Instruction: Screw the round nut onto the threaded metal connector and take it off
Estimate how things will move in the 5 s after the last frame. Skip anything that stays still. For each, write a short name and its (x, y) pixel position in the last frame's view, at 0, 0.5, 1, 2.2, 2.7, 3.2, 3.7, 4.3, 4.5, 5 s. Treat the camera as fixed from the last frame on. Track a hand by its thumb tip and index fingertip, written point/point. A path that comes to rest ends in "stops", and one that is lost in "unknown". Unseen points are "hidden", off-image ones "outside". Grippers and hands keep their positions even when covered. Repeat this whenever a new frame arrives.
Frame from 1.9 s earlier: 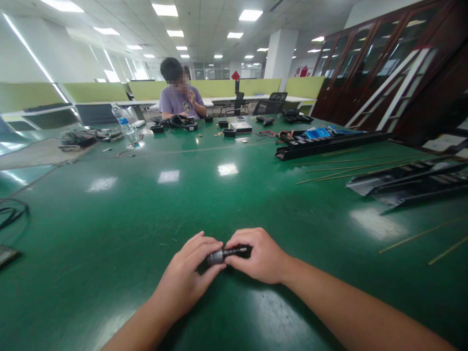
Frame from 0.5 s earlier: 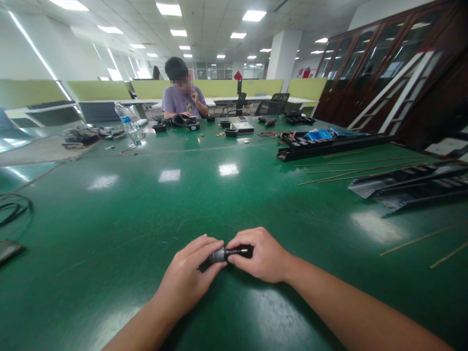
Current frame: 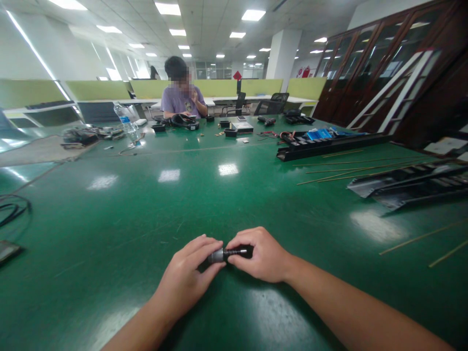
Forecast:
threaded metal connector: (220, 255) (220, 256) (220, 256) (217, 254) (216, 252) (214, 251) (213, 250) (212, 248) stops
dark ribbed round nut: (231, 253) (231, 253) (231, 253) (230, 250) (230, 248) (232, 248) (233, 246) (234, 244) (235, 243) (237, 241)
left hand: (220, 261)/(223, 245) (220, 262)/(223, 246) (219, 261)/(223, 246) (217, 259)/(221, 244) (216, 258)/(219, 243) (214, 257)/(218, 242) (213, 256)/(216, 241) (212, 255)/(215, 240) stops
right hand: (231, 260)/(225, 256) (230, 260)/(226, 256) (229, 261)/(227, 256) (230, 257)/(228, 253) (230, 255)/(229, 252) (232, 254)/(229, 251) (232, 252)/(230, 249) (233, 251)/(230, 248) (233, 250)/(231, 247) (235, 247)/(232, 244)

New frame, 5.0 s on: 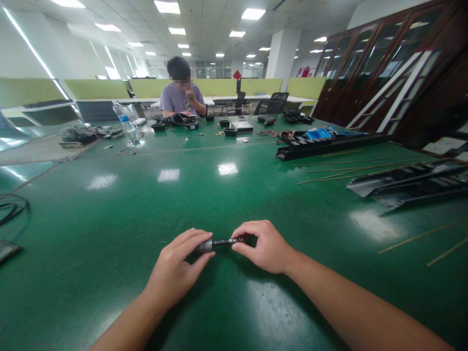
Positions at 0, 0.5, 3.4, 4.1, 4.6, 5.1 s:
threaded metal connector: (209, 245) (208, 245) hidden hidden hidden (162, 241)
right hand: (234, 246)/(231, 243) (235, 245)/(232, 243) (230, 262)/(225, 254) (230, 263)/(225, 258) (229, 264)/(225, 258) (231, 258)/(222, 241)

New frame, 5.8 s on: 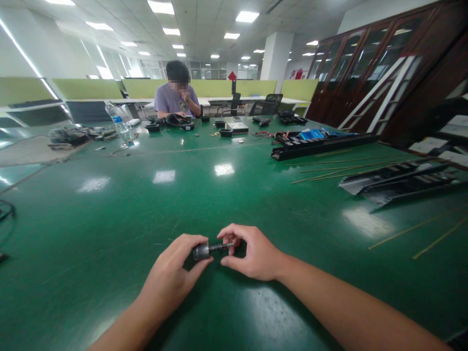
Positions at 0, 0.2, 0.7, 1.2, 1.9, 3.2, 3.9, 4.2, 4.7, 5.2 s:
dark ribbed round nut: (216, 249) (219, 249) (223, 252) (223, 251) (222, 251) (220, 250) (219, 250) (220, 249) (222, 247) (225, 245)
left hand: (206, 257)/(208, 242) (209, 260)/(210, 247) (213, 262)/(214, 247) (214, 263)/(214, 246) (213, 263)/(213, 246) (211, 262)/(212, 246) (210, 260)/(209, 244) (208, 260)/(209, 245) stops
right hand: (223, 265)/(219, 242) (223, 265)/(218, 248) (223, 260)/(218, 252) (223, 259)/(218, 254) (223, 258)/(219, 255) (223, 257)/(221, 255) (224, 256)/(221, 252) (224, 256)/(222, 252) (225, 253)/(222, 249) (226, 252)/(223, 248)

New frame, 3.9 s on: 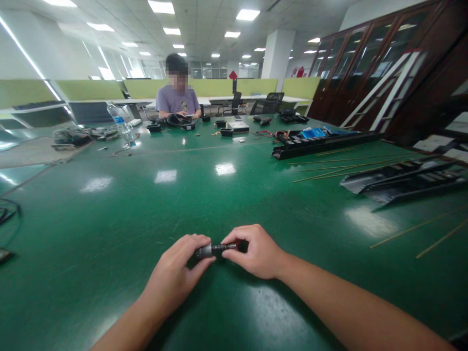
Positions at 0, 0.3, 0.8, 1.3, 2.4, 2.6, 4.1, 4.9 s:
threaded metal connector: (208, 251) (207, 250) (205, 248) (204, 248) (202, 246) (202, 245) (199, 244) hidden
dark ribbed round nut: (219, 249) (220, 248) (223, 246) (225, 244) (230, 241) (231, 240) (234, 238) (231, 242)
left hand: (210, 258)/(210, 243) (209, 258)/(209, 243) (208, 257)/(207, 242) (206, 256)/(206, 240) (204, 255)/(204, 240) stops
right hand: (224, 254)/(222, 251) (225, 254)/(222, 250) (225, 252)/(223, 248) (226, 250)/(224, 247) stops

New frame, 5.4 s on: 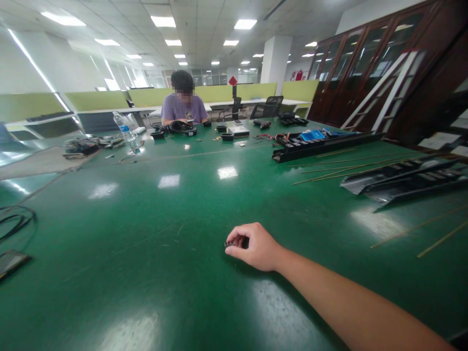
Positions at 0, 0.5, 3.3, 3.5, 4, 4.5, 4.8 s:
threaded metal connector: hidden hidden (166, 260) (209, 244) (208, 248) (213, 250) (214, 252)
dark ribbed round nut: (231, 244) (231, 245) hidden (216, 244) (217, 245) (223, 247) (225, 248)
right hand: (226, 251)/(227, 249) (228, 254)/(228, 251) (229, 252)/(228, 252) (234, 244)/(225, 237) (232, 251)/(222, 235) (229, 255)/(221, 240) (228, 257)/(221, 246)

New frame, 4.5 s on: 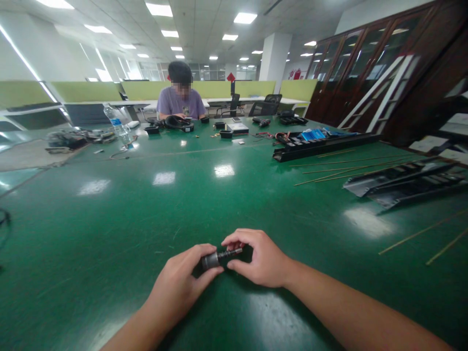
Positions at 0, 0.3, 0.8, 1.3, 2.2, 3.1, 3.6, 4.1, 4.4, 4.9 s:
left hand: (216, 270)/(214, 253) (218, 272)/(217, 255) (220, 274)/(217, 256) (218, 274)/(219, 260) (217, 276)/(218, 263) (217, 277)/(219, 263) (216, 275)/(218, 262) stops
right hand: (231, 267)/(223, 249) (230, 268)/(222, 256) (227, 267)/(222, 262) (229, 270)/(224, 265) (228, 273)/(226, 267) (227, 273)/(227, 267) stops

